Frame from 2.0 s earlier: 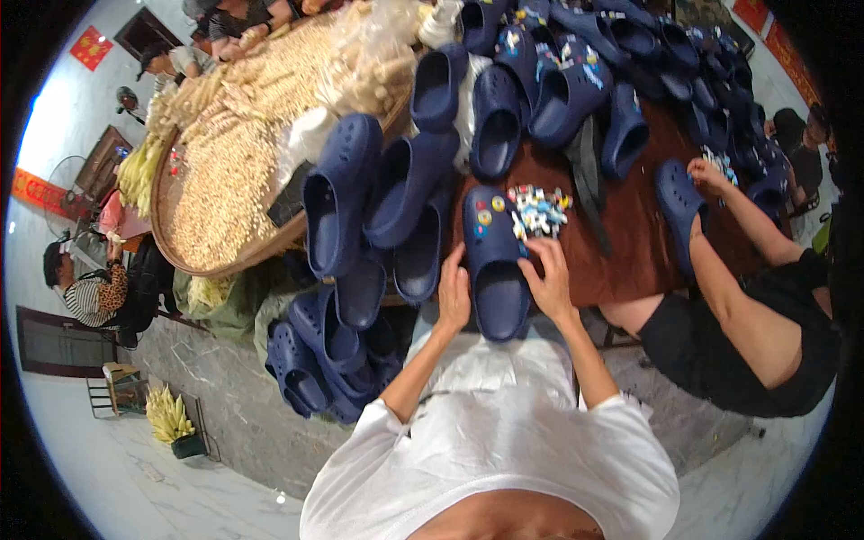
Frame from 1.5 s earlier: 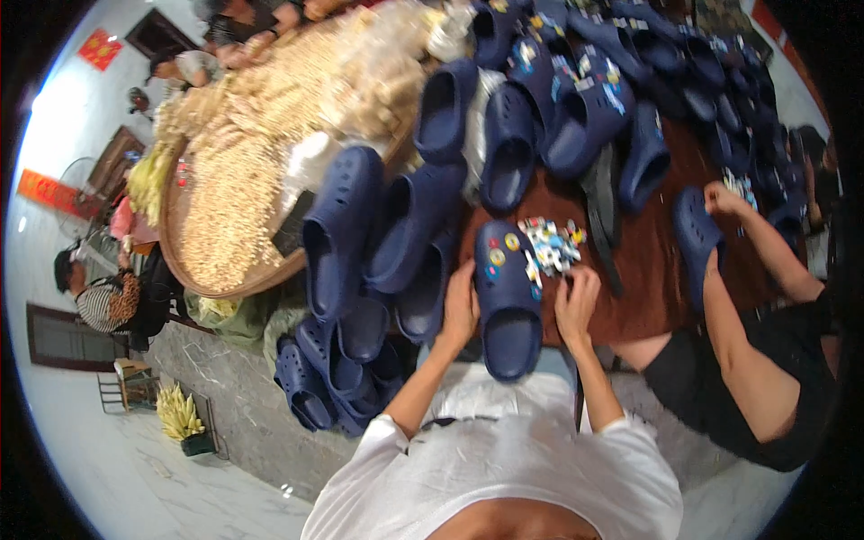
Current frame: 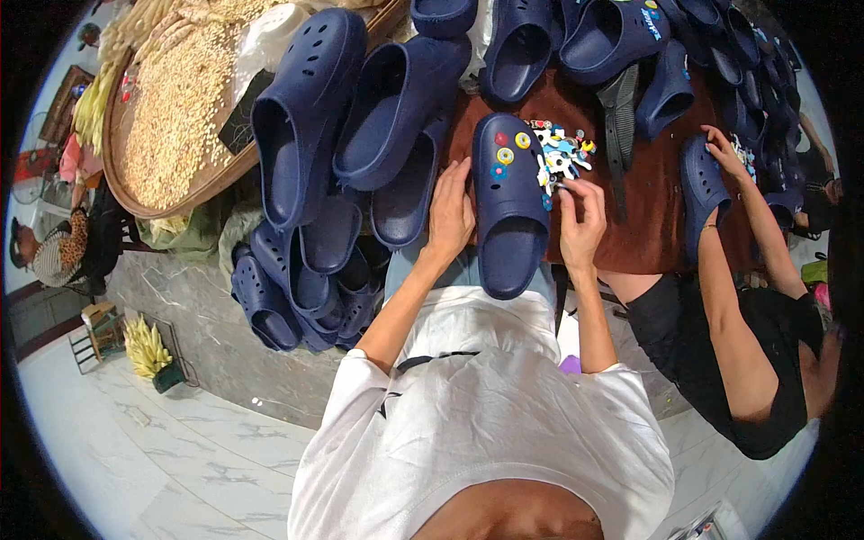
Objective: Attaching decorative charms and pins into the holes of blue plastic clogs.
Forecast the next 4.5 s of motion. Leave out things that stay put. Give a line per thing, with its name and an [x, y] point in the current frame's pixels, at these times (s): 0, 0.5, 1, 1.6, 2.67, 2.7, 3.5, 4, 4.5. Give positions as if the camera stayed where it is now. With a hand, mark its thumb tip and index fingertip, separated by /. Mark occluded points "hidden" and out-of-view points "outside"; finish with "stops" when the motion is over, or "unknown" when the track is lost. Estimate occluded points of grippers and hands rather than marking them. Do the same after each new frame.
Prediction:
navy clog with yellow ring charms: [510, 202] [506, 193] [480, 206] [472, 215] [465, 233] stops
small lavender charm: [560, 184] [501, 173] [489, 203] [481, 224] [456, 226] [457, 225] [446, 232] stops
small grey charm: hidden hidden hidden hidden hidden hidden hidden [552, 181] [502, 209]
left hand: [460, 193]/[465, 163] [492, 217]/[514, 211] [474, 211]/[487, 202] [469, 222]/[475, 215] [451, 224]/[457, 225] [452, 223]/[459, 223] [444, 233]/[460, 221] [459, 232]/[463, 219] [453, 238]/[467, 217]
right hand: [565, 192]/[568, 183] [511, 182]/[511, 172] [501, 211]/[496, 200] [489, 233]/[491, 223] [478, 280]/[473, 271] [481, 279]/[476, 270] [497, 219]/[518, 204] [550, 190]/[562, 181] [509, 210]/[507, 202]

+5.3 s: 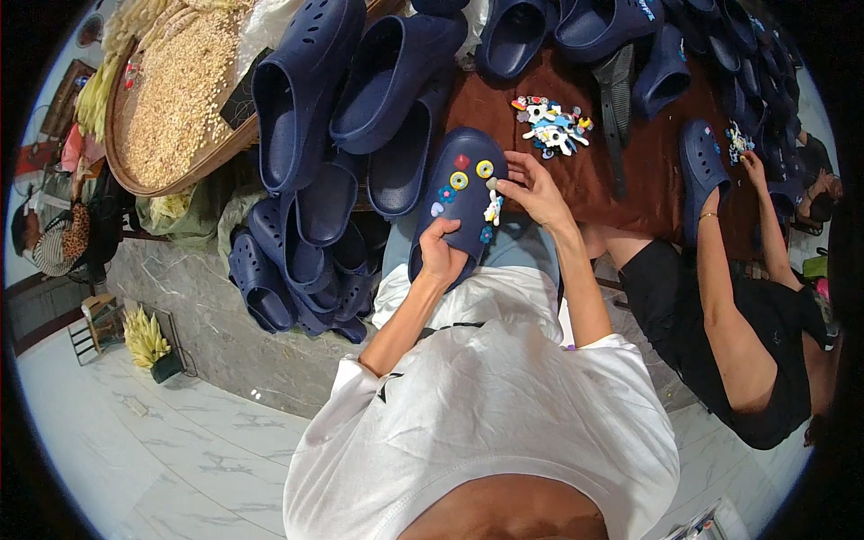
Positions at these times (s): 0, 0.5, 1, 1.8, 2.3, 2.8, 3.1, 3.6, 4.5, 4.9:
navy clog with yellow ring charms: [459, 204] [458, 204] [452, 207] [493, 150] [585, 4] outside outside outside outside hidden
navy clog: [513, 35] [513, 35] [513, 35] [513, 35] [513, 35] [513, 35] [513, 19] [505, 52] [481, 181] [480, 180]
small lavender charm: [437, 209] [436, 207] [434, 207] [454, 129] hidden hidden hidden hidden hidden hidden
small grey charm: [491, 184] [491, 180] [485, 181] [512, 85] hidden hidden hidden hidden hidden hidden
left hand: [452, 222]/[465, 196] [454, 219]/[465, 194] [464, 222]/[466, 202] [479, 140]/[494, 121] [473, 160]/[480, 142] [478, 167]/[484, 149] [478, 167]/[486, 148] [466, 167]/[472, 152] [485, 206]/[485, 194] [471, 157]/[479, 148]
right hand: [495, 182]/[502, 157] [493, 181]/[496, 156] [486, 181]/[495, 155] [494, 244]/[503, 218] [588, 44]/[581, 45] [574, 3]/[584, 8] [517, 56]/[540, 51] [528, 82]/[538, 83] [498, 225]/[508, 215] [555, 155]/[557, 136]

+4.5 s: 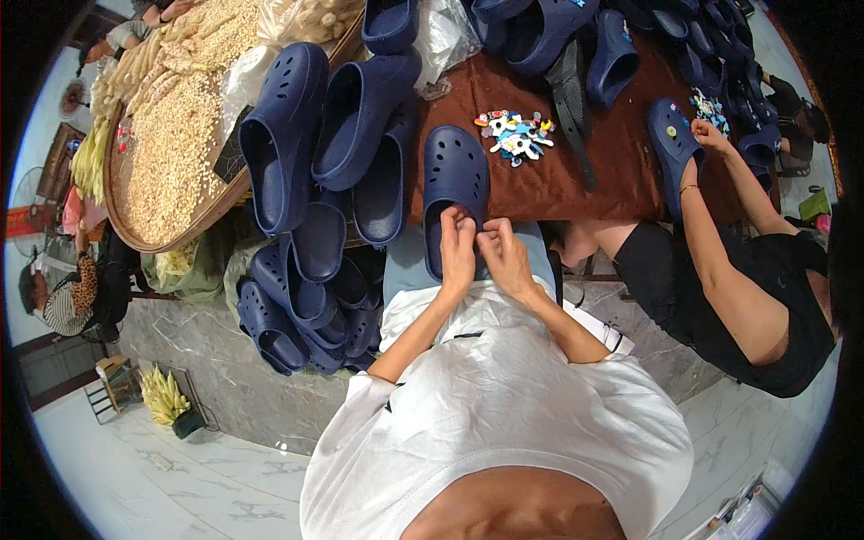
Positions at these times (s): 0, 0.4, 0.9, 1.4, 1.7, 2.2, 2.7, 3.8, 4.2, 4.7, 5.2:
navy clog: [455, 197] [452, 196] [449, 195] [448, 224] [445, 227] [444, 239] [434, 250] [441, 238] stops
white rabbit charm: hidden hidden [530, 151] [492, 175] [463, 183] [472, 195] [473, 207] [463, 197] [462, 194] [456, 190] [454, 187]
small light blue charm: hidden hidden hidden hidden hidden hidden hidden hidden hidden [512, 175] [471, 230]
left hand: [466, 221]/[465, 210] [444, 177]/[453, 169] [442, 188]/[449, 168] [453, 220]/[454, 200] [455, 222]/[457, 202] [460, 243]/[462, 224] [468, 260]/[465, 253] [449, 241]/[448, 226] [444, 238]/[446, 225] [446, 231]/[450, 219] [442, 228]/[452, 216]
right hand: [482, 237]/[490, 226] [525, 161]/[523, 143] [526, 158]/[530, 148] [498, 185]/[497, 170] [477, 193]/[477, 178] [479, 195]/[482, 173] [477, 210]/[472, 187] [494, 193]/[493, 179] [517, 170]/[524, 157] [514, 177]/[515, 174] [477, 229]/[479, 226]

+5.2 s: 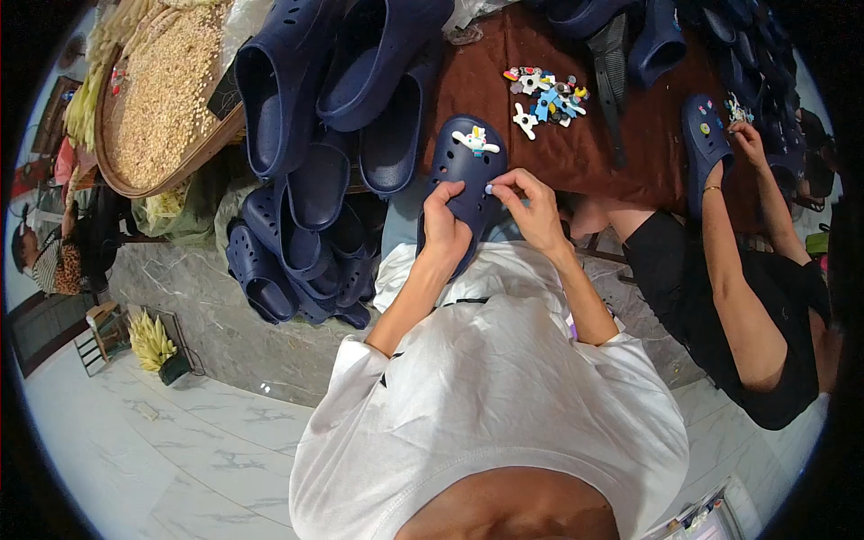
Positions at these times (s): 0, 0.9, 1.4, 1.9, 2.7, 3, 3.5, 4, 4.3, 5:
small light blue charm: [489, 189] [489, 167] [487, 164] [483, 161] [480, 146] [484, 147] stops
small orange and white charm: hidden hidden hidden hidden [561, 126] [496, 177] [492, 177] stops
left hand: [458, 183]/[469, 172] [463, 198]/[472, 181] [461, 195]/[468, 174] [460, 190]/[463, 176] [468, 181]/[464, 169] [475, 182]/[472, 175] [484, 193]/[475, 176] [488, 189]/[472, 172] [491, 189]/[476, 172] [478, 190]/[467, 171]
right hand: [497, 189]/[498, 186] [494, 164]/[500, 166] [488, 169]/[499, 165] [502, 166]/[506, 167] [553, 133]/[563, 127] [505, 171]/[501, 171] [497, 170]/[497, 166] [496, 174]/[494, 168] [496, 176]/[493, 169] [485, 179]/[500, 155]

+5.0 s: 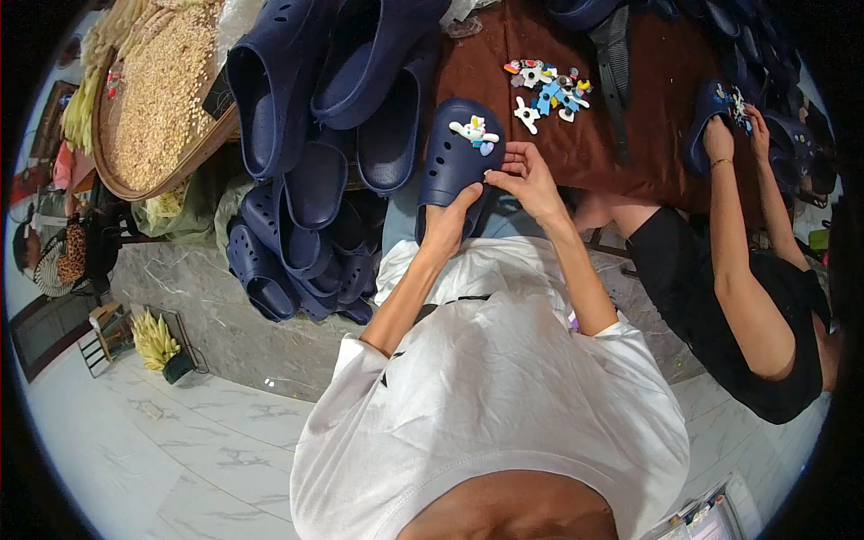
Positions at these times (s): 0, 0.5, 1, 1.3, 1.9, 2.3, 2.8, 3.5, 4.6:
white rabbit charm: [474, 132] [470, 120] [471, 124] [469, 121] [491, 125] hidden hidden hidden [483, 121]
blue Alice banner charm: hidden hidden [549, 94] [551, 97] [466, 155] [456, 170] [453, 178] [464, 165] [448, 148]
left hand: [478, 186]/[468, 166] [476, 185]/[465, 162] [470, 185]/[454, 165] [470, 183]/[457, 163] [451, 172]/[460, 161] [461, 174]/[460, 164] [464, 171]/[460, 167] [449, 166]/[462, 170] [468, 171]/[460, 158]
right hand: [485, 175]/[501, 149] [487, 164]/[497, 147] [539, 105]/[556, 100] [545, 105]/[556, 99] [488, 156]/[481, 146] [479, 163]/[475, 155] [479, 170]/[474, 164] [484, 172]/[481, 156] [549, 118]/[546, 104]

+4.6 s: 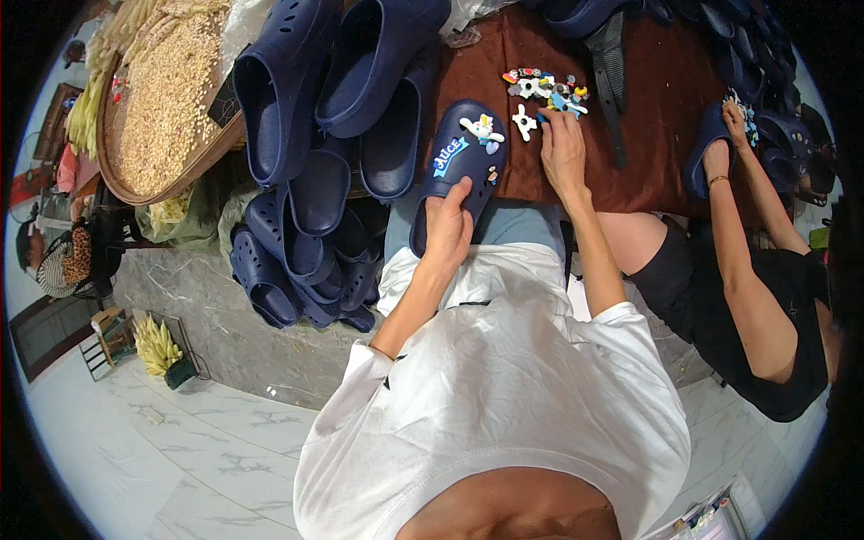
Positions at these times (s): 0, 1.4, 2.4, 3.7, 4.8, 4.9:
navy clog: [458, 175] [461, 168] [472, 147] outside outside outside
white rabbit charm: [482, 130] [469, 120] [467, 87] outside outside outside
small light blue charm: [491, 147] [483, 136] [480, 108] hidden hidden hidden
small orange and white charm: [493, 175] [489, 163] [494, 134] outside outside outside
blue Alice banner charm: [448, 157] [439, 151] [439, 130] hidden hidden hidden
small blue flower charm: [543, 117] [479, 184] [491, 148] hidden outside outside
left hand: [467, 179]/[460, 166] [485, 189]/[471, 164] [483, 158]/[474, 144] [467, 149]/[472, 131] stops
right hand: [546, 125]/[543, 112] [495, 186]/[488, 176] [481, 232]/[501, 195] outside outside/[450, 1] [489, 22]/[473, 24]

